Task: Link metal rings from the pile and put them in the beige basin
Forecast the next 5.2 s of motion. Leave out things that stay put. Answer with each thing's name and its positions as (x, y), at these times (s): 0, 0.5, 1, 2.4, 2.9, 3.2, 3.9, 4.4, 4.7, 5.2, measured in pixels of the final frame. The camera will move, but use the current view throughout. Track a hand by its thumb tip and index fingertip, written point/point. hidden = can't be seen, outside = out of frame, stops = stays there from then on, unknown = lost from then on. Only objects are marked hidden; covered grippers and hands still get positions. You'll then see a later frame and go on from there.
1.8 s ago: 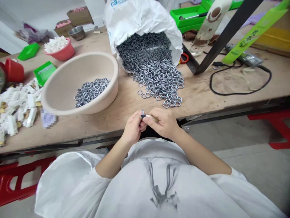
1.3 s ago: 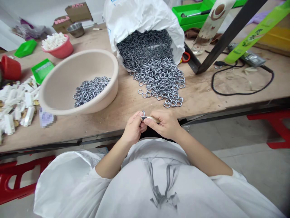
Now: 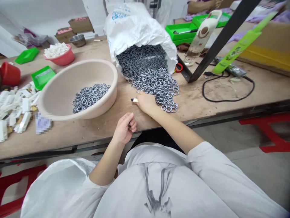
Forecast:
small white-handled trimming knife: (135, 100) (142, 115) (151, 114) (141, 101) (144, 110) (148, 113) (144, 121) (145, 101) (141, 101) (143, 118)
handful of grey metal rings: (130, 125) (135, 122) (144, 123) (128, 123) (137, 120) (142, 119) (138, 126) (136, 126) (130, 126) (138, 128)
left hand: (135, 114)/(130, 120) (137, 111)/(136, 119) (145, 118)/(143, 128) (130, 118)/(131, 118) (134, 114)/(132, 116) (143, 118)/(141, 123) (142, 118)/(137, 127) (141, 121)/(140, 129) (134, 120)/(135, 121) (141, 116)/(141, 123)
right hand: (136, 101)/(138, 100) (136, 116)/(137, 116) (141, 115)/(142, 119) (141, 104)/(143, 101) (144, 113)/(145, 112) (141, 116)/(142, 119) (143, 123)/(149, 129) (142, 105)/(145, 103) (143, 103)/(143, 103) (136, 123)/(137, 118)

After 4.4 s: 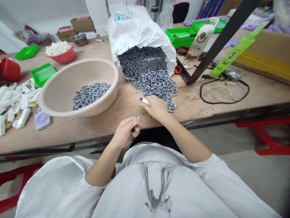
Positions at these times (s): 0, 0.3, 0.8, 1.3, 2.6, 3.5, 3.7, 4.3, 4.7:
small white-handled trimming knife: (145, 101) (141, 100) (142, 117) (146, 113) (143, 101) (146, 110) (144, 116) (142, 121) (142, 111)
handful of grey metal rings: (135, 124) (129, 124) (137, 127) (139, 123) (134, 123) (140, 120) (139, 126) (138, 122) (137, 123)
left hand: (140, 119)/(139, 127) (134, 118)/(135, 119) (141, 114)/(140, 122) (142, 116)/(140, 124) (136, 119)/(138, 122) (140, 112)/(141, 118) (141, 113)/(141, 121) (140, 111)/(138, 121) (139, 113)/(138, 124)
right hand: (141, 104)/(145, 103) (142, 102)/(143, 103) (136, 121)/(137, 116) (144, 114)/(144, 119) (139, 105)/(142, 103) (140, 113)/(137, 114) (137, 118)/(137, 116) (138, 123)/(146, 127) (142, 113)/(150, 121)

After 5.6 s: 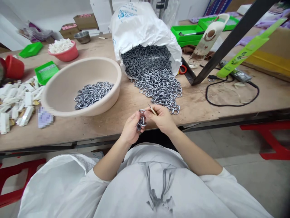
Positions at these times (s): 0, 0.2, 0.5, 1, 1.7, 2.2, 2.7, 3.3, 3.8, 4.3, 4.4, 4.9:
small white-handled trimming knife: (153, 110) (151, 118) (152, 120) (154, 122) (175, 98) (186, 85) hidden hidden (186, 78) (182, 80) stops
handful of grey metal rings: (141, 121) (143, 123) (145, 128) (144, 126) (118, 99) hidden hidden hidden hidden hidden hidden hidden
left hand: (140, 110)/(144, 115) (142, 113)/(144, 121) (148, 118)/(145, 126) (145, 116)/(143, 126) (118, 96)/(119, 102) (132, 91)/(131, 87) (154, 94)/(152, 86) (147, 93)/(149, 91) (143, 89)/(143, 89) (144, 88)/(141, 91) (144, 88)/(142, 91) (145, 86)/(148, 91)
right hand: (143, 112)/(143, 114) (142, 121)/(145, 119) (144, 125)/(144, 118) (147, 123)/(156, 127) (162, 107)/(166, 117) (182, 85)/(180, 94) (164, 92)/(164, 92) (190, 78)/(180, 88) (185, 78)/(181, 88) (178, 81)/(177, 88) (177, 81)/(177, 88) (177, 82)/(174, 88)

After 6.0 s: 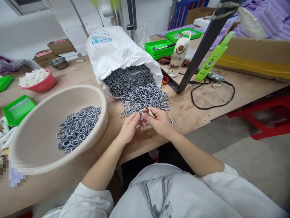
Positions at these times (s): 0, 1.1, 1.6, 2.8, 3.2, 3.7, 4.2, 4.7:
small white-handled trimming knife: (150, 113) (149, 110) (141, 104) (136, 109) (134, 112) (137, 107) stops
handful of grey metal rings: (141, 116) (144, 122) (129, 115) (130, 113) (131, 113) (137, 116) (125, 117) (131, 118)
left hand: (142, 115)/(143, 119) (144, 117)/(142, 126) (129, 110)/(129, 109) (129, 108)/(130, 117) (130, 109)/(130, 117) (134, 111)/(135, 119) (125, 111)/(127, 107) (134, 107)/(134, 116)
right hand: (142, 115)/(140, 116) (146, 110)/(154, 119) (139, 107)/(142, 106) (133, 111)/(138, 116) (132, 116)/(138, 121) (135, 101)/(144, 109) (138, 105)/(140, 108) (130, 110)/(131, 111)

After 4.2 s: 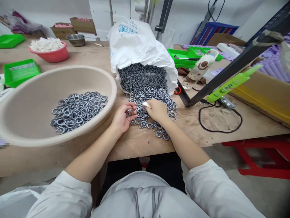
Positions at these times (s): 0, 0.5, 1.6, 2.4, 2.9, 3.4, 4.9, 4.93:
small white-handled trimming knife: (146, 104) (148, 106) (150, 105) (146, 108) (144, 112) (150, 104) (141, 110) (142, 107)
handful of grey metal rings: (130, 113) (136, 116) (135, 113) (138, 117) (136, 116) stops
left hand: (131, 107)/(134, 104) (144, 106)/(140, 115) (141, 106)/(141, 108) (144, 107)/(140, 115) (142, 105)/(137, 113) (141, 106)/(139, 111) (142, 106)/(137, 115) (143, 107)/(138, 115)
right hand: (145, 105)/(146, 109) (139, 108)/(138, 109) (146, 106)/(150, 106) (139, 109)/(141, 110) (137, 114)/(144, 118) (144, 103)/(149, 106) (140, 108)/(146, 116) (141, 105)/(147, 114)

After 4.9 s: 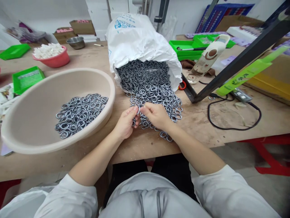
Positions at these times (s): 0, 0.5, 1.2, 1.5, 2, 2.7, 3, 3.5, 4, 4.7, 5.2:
small white-handled trimming knife: (143, 107) (143, 113) (150, 106) (148, 103) (142, 112) (152, 105) (150, 106) (149, 107) (146, 102) (140, 115) (149, 111)
handful of grey metal rings: (136, 116) (131, 114) (139, 120) (138, 118) (137, 120) (133, 117) (138, 120) (139, 122) (137, 118) (135, 119) (135, 116)
left hand: (143, 108)/(138, 116) (133, 102)/(130, 110) (144, 107)/(144, 118) (144, 108)/(140, 115) (144, 110)/(139, 118) (139, 107)/(138, 110) (144, 108)/(144, 116) (144, 108)/(144, 118) (142, 107)/(138, 117) (137, 103)/(137, 114) (140, 106)/(140, 111)
right hand: (141, 106)/(148, 114) (141, 115)/(145, 115) (142, 106)/(141, 110) (143, 106)/(142, 109) (141, 109)/(143, 117) (146, 107)/(149, 112) (143, 108)/(143, 114) (140, 109)/(142, 109) (146, 104)/(139, 99) (137, 118)/(141, 122) (145, 113)/(151, 114)

